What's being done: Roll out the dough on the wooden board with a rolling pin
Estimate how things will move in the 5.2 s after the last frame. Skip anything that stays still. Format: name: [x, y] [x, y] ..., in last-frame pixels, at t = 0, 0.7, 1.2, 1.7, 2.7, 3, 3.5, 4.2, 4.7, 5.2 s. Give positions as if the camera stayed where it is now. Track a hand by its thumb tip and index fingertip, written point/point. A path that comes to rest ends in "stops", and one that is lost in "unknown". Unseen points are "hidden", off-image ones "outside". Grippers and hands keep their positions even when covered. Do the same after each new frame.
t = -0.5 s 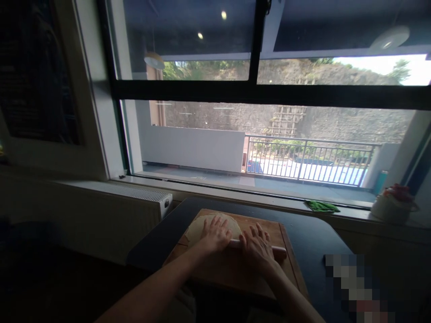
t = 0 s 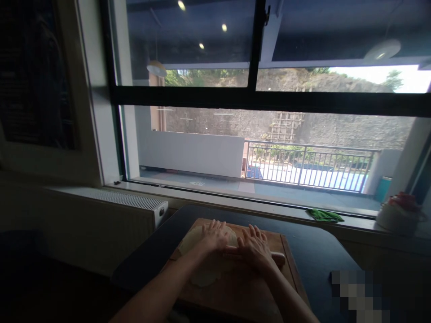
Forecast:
wooden rolling pin: [243, 253] [240, 249] [241, 256] [240, 251] [240, 255] [239, 245] [241, 262] [238, 242] [239, 263] [238, 241]
left hand: [229, 232]/[224, 222] [227, 228]/[223, 219] [226, 239]/[224, 229] [227, 232]/[224, 222] [228, 240]/[225, 231] [224, 221]/[219, 213] [227, 251]/[225, 239] [221, 219]/[219, 212] [225, 252]/[227, 239] [223, 215]/[221, 209]
right hand: [240, 237]/[243, 229] [239, 234]/[242, 229] [241, 244]/[241, 234] [240, 236]/[241, 231] [239, 242]/[240, 239] [237, 227]/[239, 227] [239, 253]/[240, 244] [236, 225]/[239, 223] [236, 256]/[240, 242] [234, 221]/[237, 223]

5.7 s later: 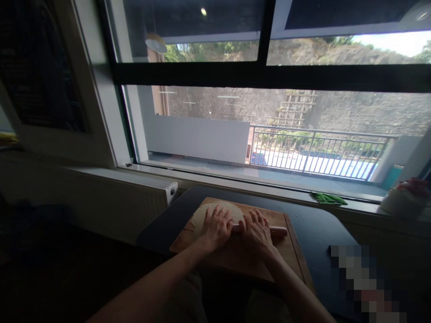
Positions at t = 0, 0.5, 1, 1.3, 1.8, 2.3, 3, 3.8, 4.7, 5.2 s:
wooden rolling pin: [244, 230] [243, 215] [252, 217] [268, 217] [264, 227] [255, 227] [255, 231] [253, 235] [254, 234] [253, 222]
left hand: [232, 221]/[232, 213] [229, 195]/[227, 192] [211, 197]/[205, 201] [220, 198]/[213, 201] [241, 207]/[235, 208] [234, 214]/[235, 208] [227, 218]/[227, 214] [226, 223]/[225, 217] [226, 220]/[225, 210] [226, 204]/[223, 195]
right hand: [242, 223]/[244, 217] [240, 198]/[242, 199] [253, 206]/[257, 217] [269, 207]/[271, 218] [266, 212]/[269, 224] [247, 209]/[245, 207] [238, 216]/[237, 212] [237, 221]/[237, 222] [240, 221]/[240, 212] [242, 203]/[242, 197]

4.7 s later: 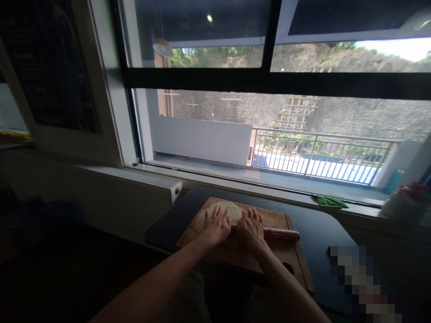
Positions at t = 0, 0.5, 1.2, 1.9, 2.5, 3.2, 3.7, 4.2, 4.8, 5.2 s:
wooden rolling pin: [256, 232] [255, 221] [255, 232] [255, 226] [255, 225] [255, 229] [253, 223] [254, 225] [253, 222] [253, 220]
left hand: [229, 218]/[228, 209] [229, 203]/[226, 195] [229, 220]/[229, 211] [229, 209]/[228, 204] [229, 212]/[227, 205] [231, 218]/[230, 210] [229, 209]/[228, 203] [230, 211]/[228, 207] [229, 210]/[227, 206] [229, 206]/[229, 203]
right hand: [243, 219]/[242, 212] [245, 203]/[245, 197] [242, 222]/[240, 213] [241, 211]/[241, 205] [240, 212]/[240, 210] [239, 218]/[240, 217] [239, 208]/[239, 208] [239, 212]/[239, 211] [238, 210]/[238, 212] [238, 206]/[240, 201]

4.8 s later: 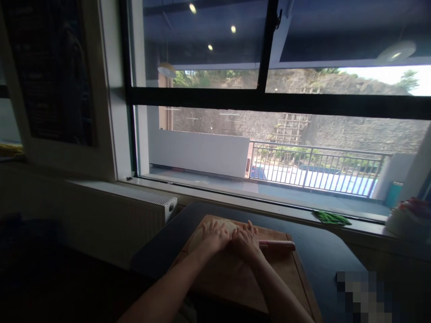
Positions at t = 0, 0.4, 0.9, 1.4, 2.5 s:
left hand: [227, 230]/[225, 225] [227, 225]/[226, 221] [226, 230]/[225, 233] [230, 220]/[228, 223] [234, 223]/[230, 227]
right hand: [237, 230]/[237, 232] [237, 225]/[239, 219] [268, 234]/[263, 231] [257, 232]/[254, 225] [253, 226]/[254, 227]

